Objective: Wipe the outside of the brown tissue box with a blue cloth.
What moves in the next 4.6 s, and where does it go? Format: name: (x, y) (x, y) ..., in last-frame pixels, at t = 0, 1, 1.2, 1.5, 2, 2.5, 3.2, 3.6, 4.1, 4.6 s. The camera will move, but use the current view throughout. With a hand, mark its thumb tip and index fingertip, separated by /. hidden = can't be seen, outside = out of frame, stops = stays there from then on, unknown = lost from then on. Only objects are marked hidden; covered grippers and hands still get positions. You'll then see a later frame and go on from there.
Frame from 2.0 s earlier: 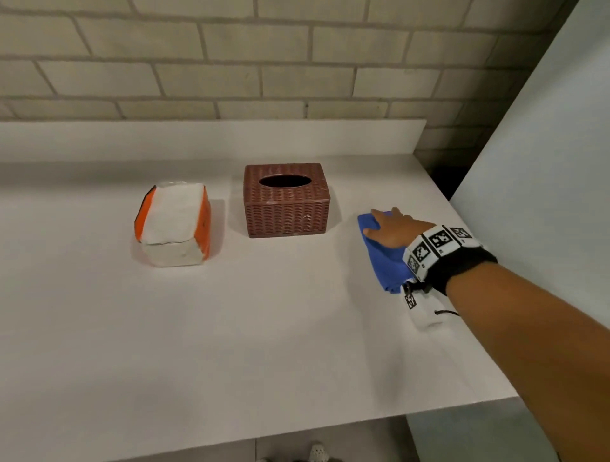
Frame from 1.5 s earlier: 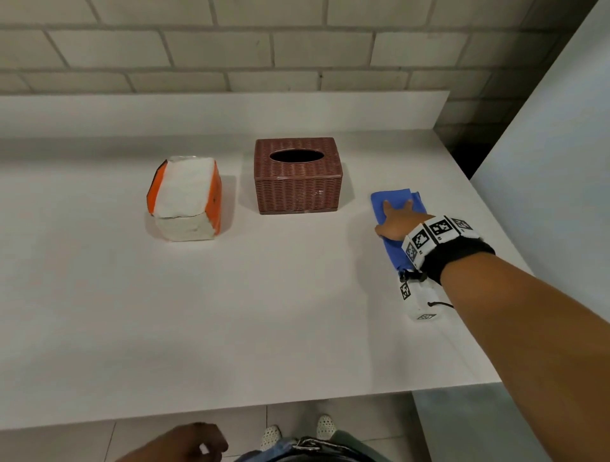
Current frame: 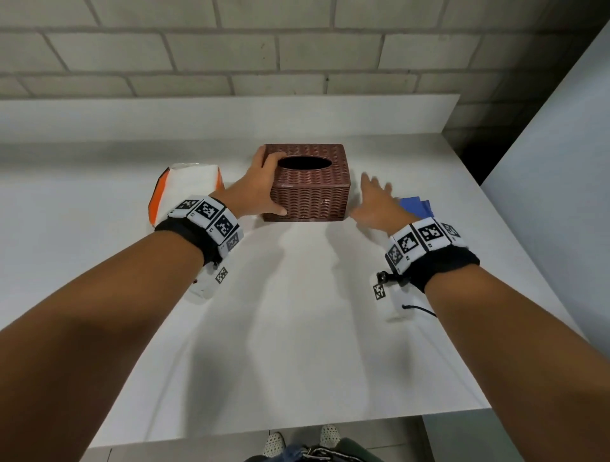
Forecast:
blue cloth: (414, 208) (407, 233) (407, 222) (406, 231) (357, 168) (304, 180) (313, 171) (346, 176) stops
brown woven tissue box: (306, 182) (328, 172) (324, 175) (321, 180) (314, 176) (339, 182) (338, 180) (301, 186) stops
flat dark brown lid: hidden (325, 204) (319, 207) (318, 210) (312, 213) hidden hidden (297, 220) stops
left hand: (287, 214)/(281, 154) (299, 167)/(277, 155) (294, 167)/(275, 158) (289, 172)/(276, 167) (307, 166)/(275, 157) (277, 167)/(268, 158) (283, 172)/(272, 159) (279, 175)/(269, 162) (279, 176)/(270, 163) (277, 175)/(273, 165)
right hand: (348, 211)/(364, 175) (383, 208)/(390, 208) (391, 230)/(396, 207) (415, 213)/(408, 206) (355, 133)/(346, 113) (265, 175)/(277, 134) (286, 171)/(289, 134) (322, 162)/(334, 128) (338, 162)/(349, 131) (331, 162)/(337, 129)

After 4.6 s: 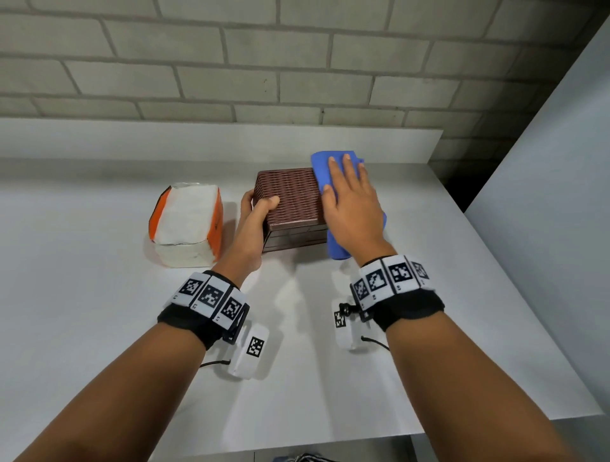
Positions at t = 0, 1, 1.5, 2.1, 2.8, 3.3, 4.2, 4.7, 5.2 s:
blue cloth: (343, 200) (355, 199) (340, 199) (306, 197) (330, 197) (316, 200) (360, 198) (348, 194) (346, 197)
brown woven tissue box: (300, 208) (298, 195) (307, 208) (357, 191) (303, 201) (297, 205) (306, 197) stops
flat dark brown lid: (296, 237) (298, 229) (298, 250) (299, 247) (300, 245) (294, 248) (300, 236) (305, 230) (307, 232)
left hand: (275, 197)/(272, 187) (259, 178)/(272, 183) (327, 237)/(299, 138) (326, 204)/(306, 162) (329, 230)/(298, 154) (328, 227)/(298, 158) (293, 202)/(282, 149) (311, 203)/(282, 130) (317, 235)/(305, 153)
right hand: (326, 186)/(332, 157) (323, 222)/(346, 134) (320, 236)/(321, 137) (287, 177)/(289, 136) (319, 172)/(317, 138) (307, 176)/(306, 141) (322, 228)/(343, 140) (313, 228)/(340, 123) (310, 240)/(333, 127)

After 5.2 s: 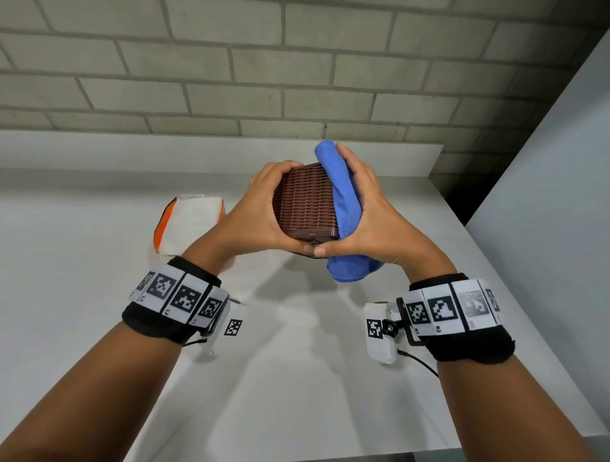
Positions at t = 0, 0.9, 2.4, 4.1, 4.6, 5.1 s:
blue cloth: (347, 211) (339, 213) (368, 219) (399, 232) (326, 234) (338, 238)
brown woven tissue box: (307, 207) (296, 206) (313, 212) (322, 237) (336, 242) (314, 245)
left hand: (318, 249)/(307, 168) (294, 254)/(277, 178) (304, 211)/(267, 168) (309, 274)/(265, 177) (328, 271)/(302, 185) (326, 284)/(277, 188)
right hand: (311, 253)/(334, 144) (336, 176)/(340, 147) (361, 186)/(372, 171) (381, 197)/(368, 210) (288, 197)/(296, 172) (321, 204)/(331, 175)

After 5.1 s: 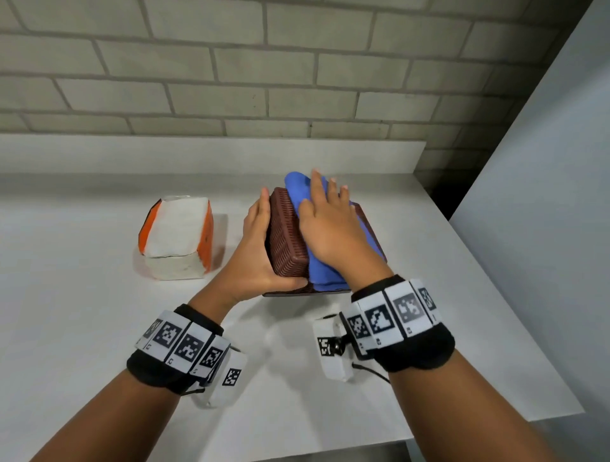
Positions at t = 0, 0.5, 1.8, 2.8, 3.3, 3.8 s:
blue cloth: (324, 234) (328, 234) (350, 244) (374, 239) (356, 229) (303, 228)
brown woven tissue box: (300, 242) (297, 240) (289, 207) (310, 223) (305, 218) (313, 240)
flat dark brown lid: hidden hidden (292, 240) (314, 224) (305, 218) (322, 229)
left hand: (313, 279)/(262, 187) (307, 273)/(261, 187) (254, 190)/(267, 199) (287, 286)/(272, 162) (296, 263)/(251, 167) (297, 266)/(254, 183)
right hand: (306, 201)/(316, 172) (300, 201)/(313, 181) (346, 183)/(320, 197) (369, 201)/(346, 200) (356, 172)/(331, 206) (272, 218)/(275, 180)

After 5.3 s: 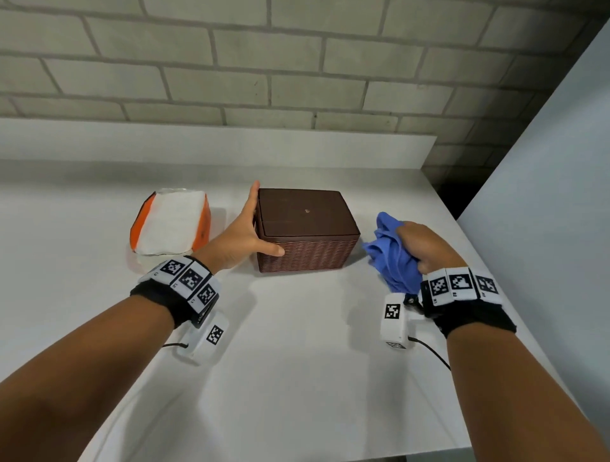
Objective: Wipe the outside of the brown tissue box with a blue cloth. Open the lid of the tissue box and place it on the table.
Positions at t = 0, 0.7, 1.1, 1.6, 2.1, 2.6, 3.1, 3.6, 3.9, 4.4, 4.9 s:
blue cloth: (393, 253) (393, 258) (387, 258) hidden hidden hidden hidden (405, 271) stops
brown woven tissue box: (306, 238) (303, 236) (302, 237) (302, 237) (283, 247) (282, 248) (281, 244) (287, 240) (287, 233) (276, 250) (276, 250)
flat dark brown lid: (306, 212) (303, 211) (293, 211) (293, 211) (262, 216) (260, 220) (261, 212) (285, 200) (303, 175) (337, 233) (324, 286)
left hand: (279, 255)/(258, 186) (273, 253)/(255, 189) (266, 249)/(246, 204) (265, 258)/(237, 208) (277, 263)/(253, 190) (276, 261)/(258, 202) (273, 262)/(263, 199) (272, 261)/(269, 201) (269, 262)/(263, 196) (264, 256)/(242, 211) (251, 270)/(257, 243)
right hand: (379, 228)/(387, 237) (363, 261)/(379, 238) (369, 256)/(385, 235) (279, 233)/(284, 184) (262, 256)/(244, 185) (266, 251)/(246, 201) (262, 248)/(261, 187) (267, 216)/(271, 149) (283, 157)/(309, 94) (390, 205)/(383, 205) (379, 261)/(374, 249)

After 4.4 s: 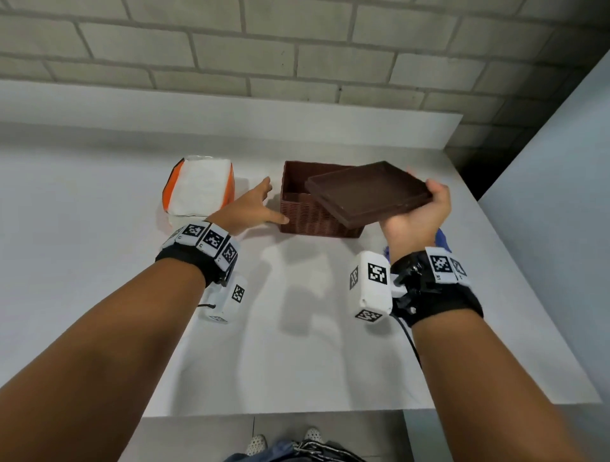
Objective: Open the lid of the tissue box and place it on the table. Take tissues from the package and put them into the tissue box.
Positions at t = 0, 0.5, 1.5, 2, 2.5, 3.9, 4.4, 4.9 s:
flat dark brown lid: (368, 193) (351, 246) (313, 276) (241, 293) stops
stack of white tissues: (199, 187) (199, 187) (199, 187) (199, 187) (200, 182) (208, 134) (284, 143) (323, 165)
left hand: (287, 224)/(266, 181) (275, 236)/(281, 212) (268, 239)/(275, 218) (213, 209)/(201, 178) (168, 210)/(172, 193) (193, 160)/(162, 146) (265, 135)/(271, 138) (311, 141)/(316, 148)
right hand: (417, 174)/(411, 173) (401, 230)/(397, 220) (353, 275)/(373, 257) (236, 218)/(239, 172) (182, 222)/(194, 186) (213, 133)/(220, 108) (330, 121)/(303, 132) (347, 146)/(337, 160)

